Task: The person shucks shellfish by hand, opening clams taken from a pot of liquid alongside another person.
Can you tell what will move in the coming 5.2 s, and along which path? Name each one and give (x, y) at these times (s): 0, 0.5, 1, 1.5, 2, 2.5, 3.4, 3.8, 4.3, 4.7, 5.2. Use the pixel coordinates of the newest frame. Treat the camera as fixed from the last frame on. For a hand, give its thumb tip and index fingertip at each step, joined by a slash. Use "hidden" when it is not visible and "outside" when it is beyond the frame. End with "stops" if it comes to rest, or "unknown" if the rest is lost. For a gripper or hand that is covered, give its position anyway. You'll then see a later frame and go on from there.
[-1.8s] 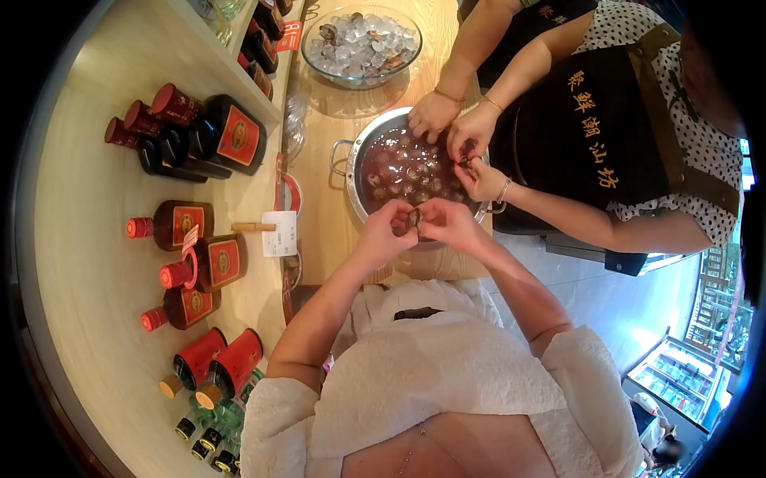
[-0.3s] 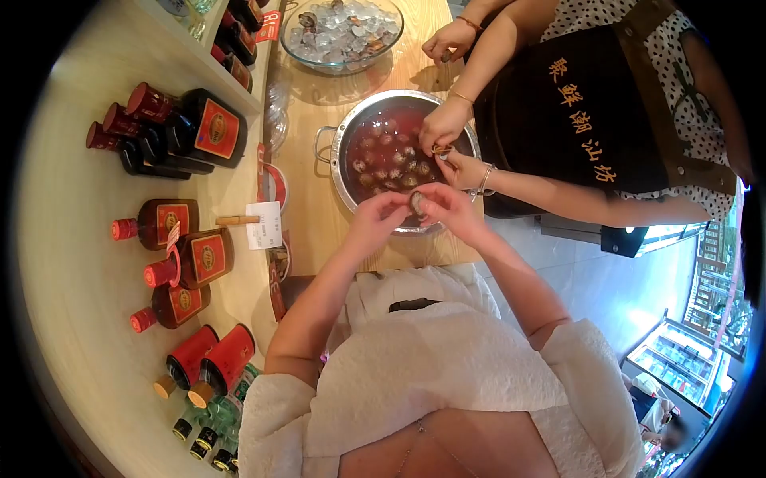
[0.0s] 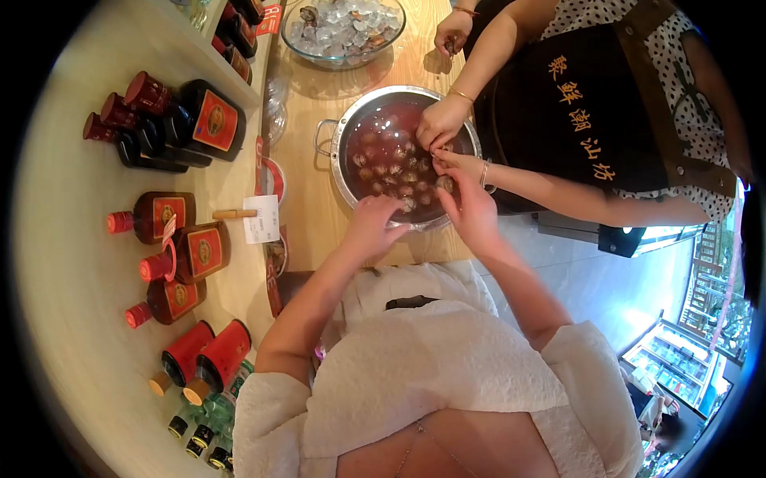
ribbed brown clam: hidden hidden hidden (422, 209) (415, 210) (414, 207) (408, 220) (405, 211) (405, 204) (394, 181) (378, 139)
left hand: (401, 220)/(401, 205) (392, 237)/(397, 224) (396, 236)/(398, 219) (421, 227)/(417, 202) (416, 226)/(413, 201) (414, 222)/(411, 200) (403, 229)/(403, 211) (392, 214)/(393, 204) (395, 201)/(398, 197) (390, 174)/(392, 175) (368, 134)/(370, 138)
right hand: (441, 191)/(449, 171) (444, 216)/(450, 206) (442, 220)/(451, 210) (431, 207)/(418, 198) (422, 218)/(417, 199) (422, 216)/(418, 198) (419, 223)/(409, 212) (409, 221)/(404, 202) (417, 201)/(404, 191) (405, 178)/(406, 172) (409, 138)/(408, 134)

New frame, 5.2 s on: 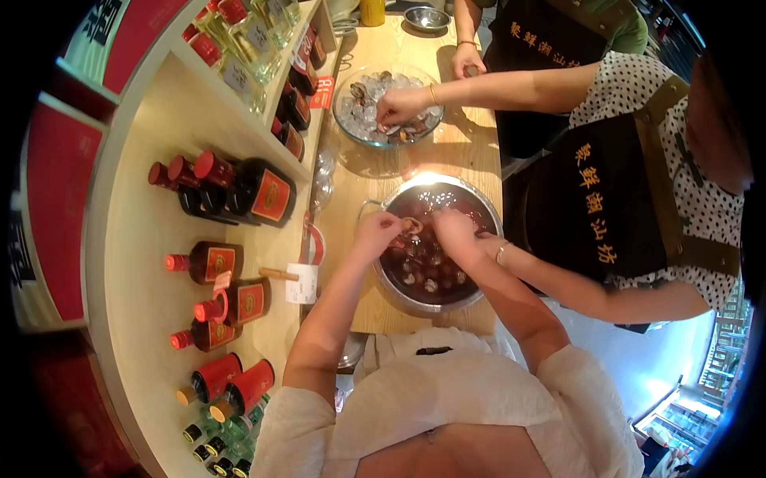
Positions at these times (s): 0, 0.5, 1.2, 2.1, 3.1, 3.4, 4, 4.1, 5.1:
ribbed brown clam: (409, 226) (365, 100) hidden hidden hidden hidden hidden hidden hidden
left hand: (401, 221)/(402, 224) (360, 101)/(362, 106) (360, 170)/(352, 163) (405, 264)/(405, 254) (429, 313)/(429, 298) (429, 314)/(428, 301) (444, 289)/(443, 279) (445, 286)/(444, 272) (442, 290)/(440, 276)
right hand: (437, 224)/(437, 220) (440, 234)/(441, 223) (434, 251)/(438, 247) (423, 266)/(426, 252) (452, 282)/(459, 274) (463, 286)/(469, 273) (463, 265)/(444, 262) (461, 263)/(444, 257) (449, 288)/(449, 275)

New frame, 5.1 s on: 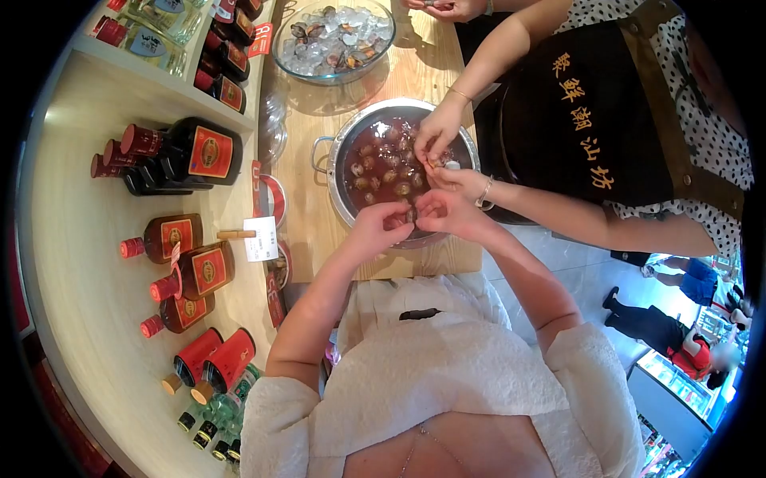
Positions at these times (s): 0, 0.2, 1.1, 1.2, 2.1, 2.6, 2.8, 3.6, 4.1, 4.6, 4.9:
ribbed brown clam: hidden hidden hidden hidden (413, 216) (405, 218) (406, 219) (404, 220) (403, 204) (408, 199) (406, 187)
left hand: (411, 226)/(408, 211) (411, 230)/(409, 215) (408, 223)/(411, 219) (412, 241)/(410, 232) (407, 229)/(408, 215) (407, 231)/(400, 211) (407, 234)/(401, 215) (398, 214)/(400, 206) (396, 203)/(398, 196) (399, 201)/(398, 192) (401, 194)/(399, 186)
right hand: (418, 223)/(418, 208) (420, 228)/(419, 214) (427, 220)/(431, 206) (440, 219)/(449, 202) (418, 211)/(408, 203) (410, 225)/(410, 211) (412, 226)/(411, 213) (413, 219)/(407, 210) (409, 209)/(405, 198) (416, 196)/(417, 190) (414, 186)/(422, 183)

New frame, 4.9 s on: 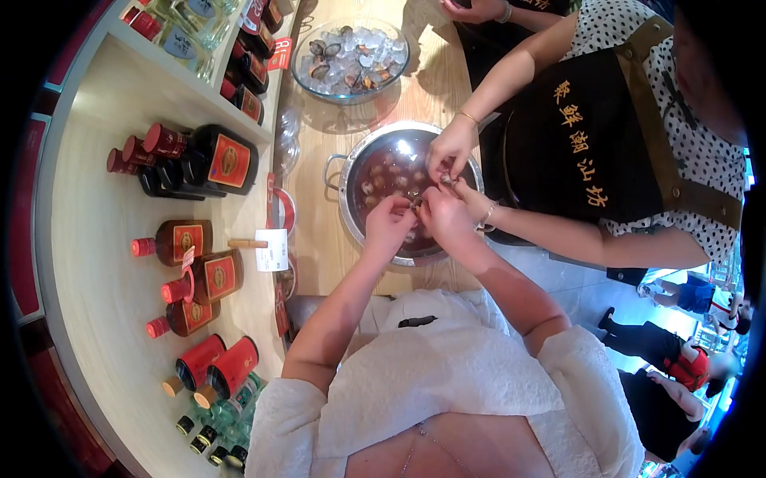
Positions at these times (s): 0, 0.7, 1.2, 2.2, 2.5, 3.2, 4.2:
ribbed brown clam: (415, 204) (406, 192) (390, 180) (389, 158) (388, 157) (385, 127) (350, 59)
left hand: (410, 211)/(409, 204) (400, 187)/(408, 185) (380, 177)/(389, 171) (385, 167)/(394, 178) (388, 170)/(393, 179) (377, 140)/(386, 150) (383, 181)/(380, 179)
right hand: (423, 204)/(430, 201) (414, 189)/(417, 185) (418, 165)/(416, 160) (402, 164)/(399, 146) (402, 163)/(398, 149) (398, 122)/(399, 118) (355, 58)/(359, 58)

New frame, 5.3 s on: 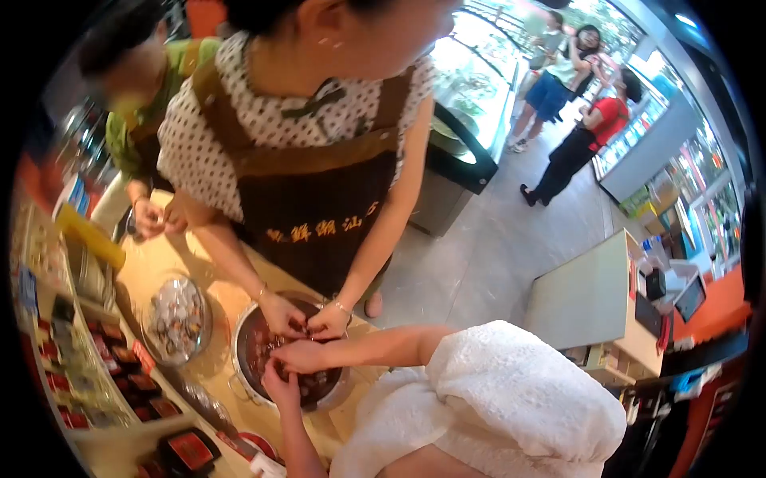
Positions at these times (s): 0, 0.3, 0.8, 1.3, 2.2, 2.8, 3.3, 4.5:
left hand: (292, 368)/(275, 357) (290, 387)/(277, 374) (334, 394)/(322, 390) (336, 396)/(324, 392) (333, 397)/(320, 391) (297, 388)/(289, 380) (299, 392)/(291, 385) (302, 394)/(297, 391)
right hand: (289, 371)/(278, 361) (278, 366)/(271, 357) (309, 351)/(317, 356) (339, 362)/(331, 350) (329, 360)/(328, 346) (294, 374)/(288, 371) (304, 389)/(292, 378) (303, 392)/(302, 390)

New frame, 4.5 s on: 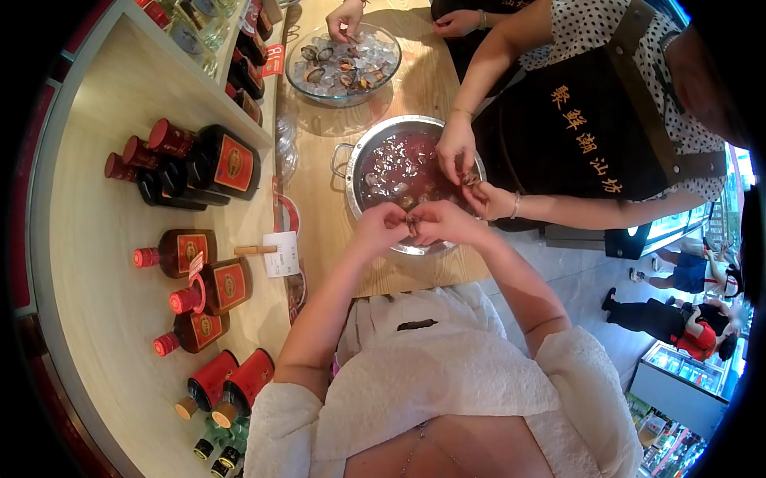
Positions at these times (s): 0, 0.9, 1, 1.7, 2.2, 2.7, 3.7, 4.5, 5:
ribbed brown clam: (412, 223) (410, 209) (411, 206) (422, 206) (426, 201) (419, 202) (413, 201) (376, 181) (326, 48)
left hand: (407, 227)/(404, 220) (400, 207)/(398, 197) (406, 214)/(402, 198) (397, 199)/(393, 196) (413, 185)/(411, 179) (415, 194)/(414, 187) (414, 206)/(406, 195) (366, 170)/(369, 168) (316, 41)/(317, 44)
right hand: (417, 227)/(410, 224) (417, 213)/(411, 208) (417, 214)/(414, 207) (429, 197)/(422, 197) (437, 194)/(425, 191) (423, 196)/(414, 193) (417, 202)/(421, 204) (415, 198)/(408, 180) (422, 204)/(417, 188)

